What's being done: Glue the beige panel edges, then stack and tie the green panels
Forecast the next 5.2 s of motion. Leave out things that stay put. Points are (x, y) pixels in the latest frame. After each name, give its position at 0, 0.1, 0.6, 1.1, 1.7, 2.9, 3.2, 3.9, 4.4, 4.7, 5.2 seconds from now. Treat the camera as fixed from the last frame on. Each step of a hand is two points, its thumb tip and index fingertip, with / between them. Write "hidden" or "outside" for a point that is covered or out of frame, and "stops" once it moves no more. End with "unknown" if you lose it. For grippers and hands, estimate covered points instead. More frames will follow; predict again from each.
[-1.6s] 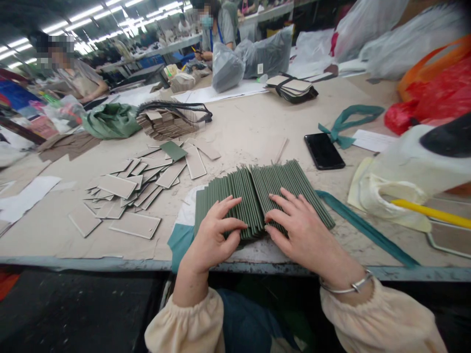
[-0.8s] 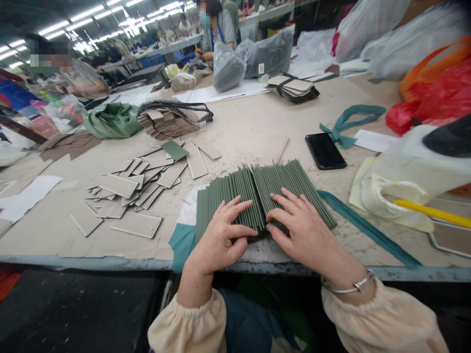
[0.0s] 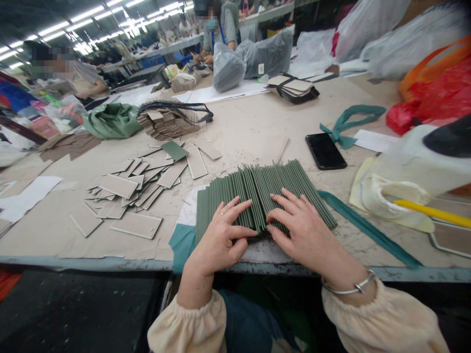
large stack of green panels: (290, 194) (290, 194) (288, 195) (287, 197) (288, 196) (288, 199) (286, 199) (287, 200) (285, 200) (283, 201) (279, 202)
small stack of green panels: (226, 204) (226, 204) (224, 206) (225, 208) (223, 208) (223, 214) (222, 214) (222, 215) (221, 214) (218, 213) (216, 217)
left hand: (240, 238)/(258, 237) (240, 238)/(259, 237) (244, 241)/(263, 239) (224, 235)/(240, 237) (226, 237)/(246, 234) (208, 242)/(227, 243) (208, 243)/(227, 244) (209, 242)/(229, 241) (211, 242)/(231, 241) (217, 243)/(238, 237) (201, 235)/(216, 235)
right hand: (274, 225)/(270, 223) (274, 226)/(270, 223) (262, 227)/(268, 220) (265, 224)/(262, 212) (265, 224)/(261, 209) (266, 227)/(252, 225) (266, 227)/(252, 226) (265, 228)/(252, 225) (263, 229)/(249, 226) (262, 229)/(249, 226) (256, 235)/(238, 231)

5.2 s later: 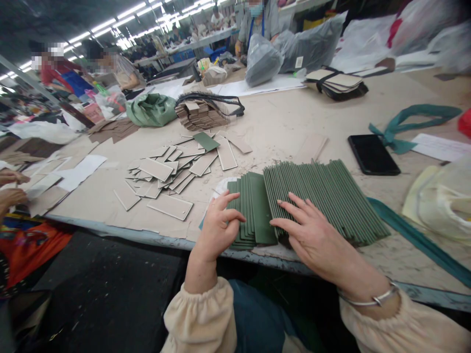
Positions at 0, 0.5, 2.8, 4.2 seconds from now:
large stack of green panels: (324, 200) (322, 201) (325, 204) (313, 204)
small stack of green panels: (250, 208) (250, 209) hidden (184, 184)
teal fabric strip: (419, 241) (419, 241) (419, 241) (238, 206)
left hand: (235, 222)/(249, 225) (228, 229)/(242, 234) unknown
right hand: (293, 231)/(273, 224) (293, 230)/(273, 223) (281, 228)/(263, 220) (281, 226)/(266, 218)

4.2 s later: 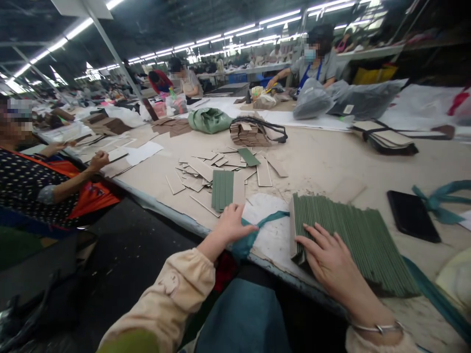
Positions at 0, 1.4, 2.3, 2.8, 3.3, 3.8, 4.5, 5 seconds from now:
large stack of green panels: (346, 240) (334, 239) (332, 236) (344, 239) (363, 241) (341, 239) (345, 239) (350, 235)
teal fabric strip: (266, 220) (278, 212) (270, 214) (295, 206) (427, 307) (436, 302) (452, 308) (452, 308)
left hand: (254, 225)/(245, 204) (283, 211)/(289, 210) (276, 215)/(278, 205) (327, 185)/(317, 190) (359, 199)/(341, 205) (318, 181)/(307, 190) (331, 210)/(328, 192) (314, 258)/(329, 230)
right hand: (310, 250)/(296, 239) (420, 293)/(430, 278) (390, 260)/(395, 250) (381, 256)/(387, 247) (385, 261)/(390, 250) (355, 291)/(396, 252) (354, 283)/(393, 246) (356, 284)/(398, 247)

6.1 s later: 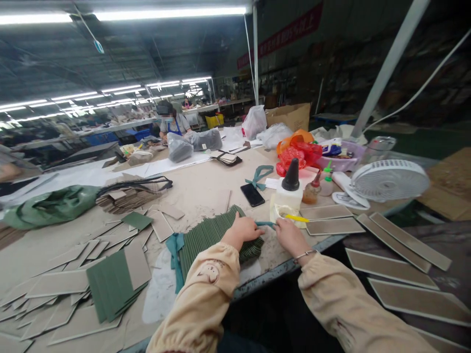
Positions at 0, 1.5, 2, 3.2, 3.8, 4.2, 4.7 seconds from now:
large stack of green panels: (217, 238) (224, 243) (220, 248) stops
teal fabric strip: (266, 226) (250, 208) (160, 274) hidden (192, 259) (203, 246) (199, 254)
left hand: (266, 233)/(255, 234) (215, 232)/(205, 221) (158, 274)/(163, 269) unknown
right hand: (275, 226)/(275, 229) (257, 194)/(259, 185) (177, 244)/(164, 254) unknown

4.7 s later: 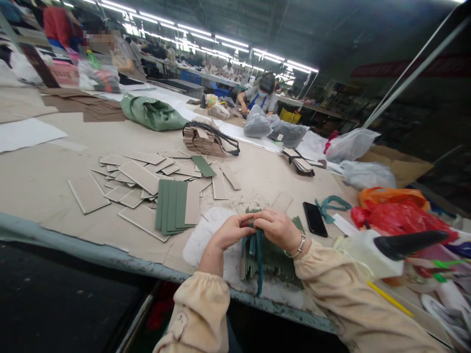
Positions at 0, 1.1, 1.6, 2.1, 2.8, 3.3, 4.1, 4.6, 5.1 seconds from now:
large stack of green panels: (271, 253) (271, 253) (271, 253) (271, 253) (271, 253) (269, 253) (292, 249) (284, 251) (276, 252)
teal fabric strip: (258, 240) (255, 229) (265, 233) (268, 236) (263, 216) (256, 217) (271, 232) stops
left hand: (259, 233)/(265, 220) (233, 221)/(241, 219) (242, 215)/(242, 220) (251, 214)/(249, 220) (274, 229)/(271, 237) (270, 222)/(267, 226) (266, 215)/(262, 219) stops
right hand: (260, 223)/(255, 229) (268, 232)/(262, 229) (293, 238)/(290, 240) (283, 245)/(279, 248) (267, 225)/(271, 229) (245, 203)/(248, 213) (291, 209)/(288, 220) (277, 203)/(273, 208) (265, 204)/(264, 212)

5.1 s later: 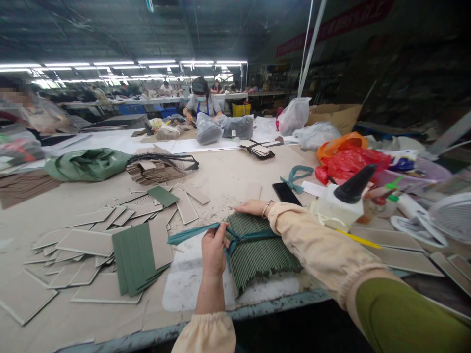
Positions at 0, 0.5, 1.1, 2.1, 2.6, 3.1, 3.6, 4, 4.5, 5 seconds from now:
teal fabric strip: (238, 238) (234, 240) (227, 238) (203, 242) (187, 240) (183, 234) (180, 244) (201, 246) (206, 236) (203, 243)
left hand: (227, 221)/(227, 224) (222, 220)/(224, 223) (205, 221)/(207, 227) (203, 232)/(202, 235) (198, 236)/(197, 240) (196, 242)/(196, 243) (200, 234)/(202, 244) (186, 241)/(192, 244) (184, 240)/(192, 243) (187, 243)/(190, 241)
right hand: (232, 208)/(237, 213) (237, 220)/(233, 216) (235, 235)/(236, 242) (212, 241)/(213, 248) (196, 237)/(195, 242) (195, 239)/(196, 243) (190, 240)/(189, 240) (206, 245)/(208, 243) (213, 237)/(217, 245) (214, 246)/(217, 254)

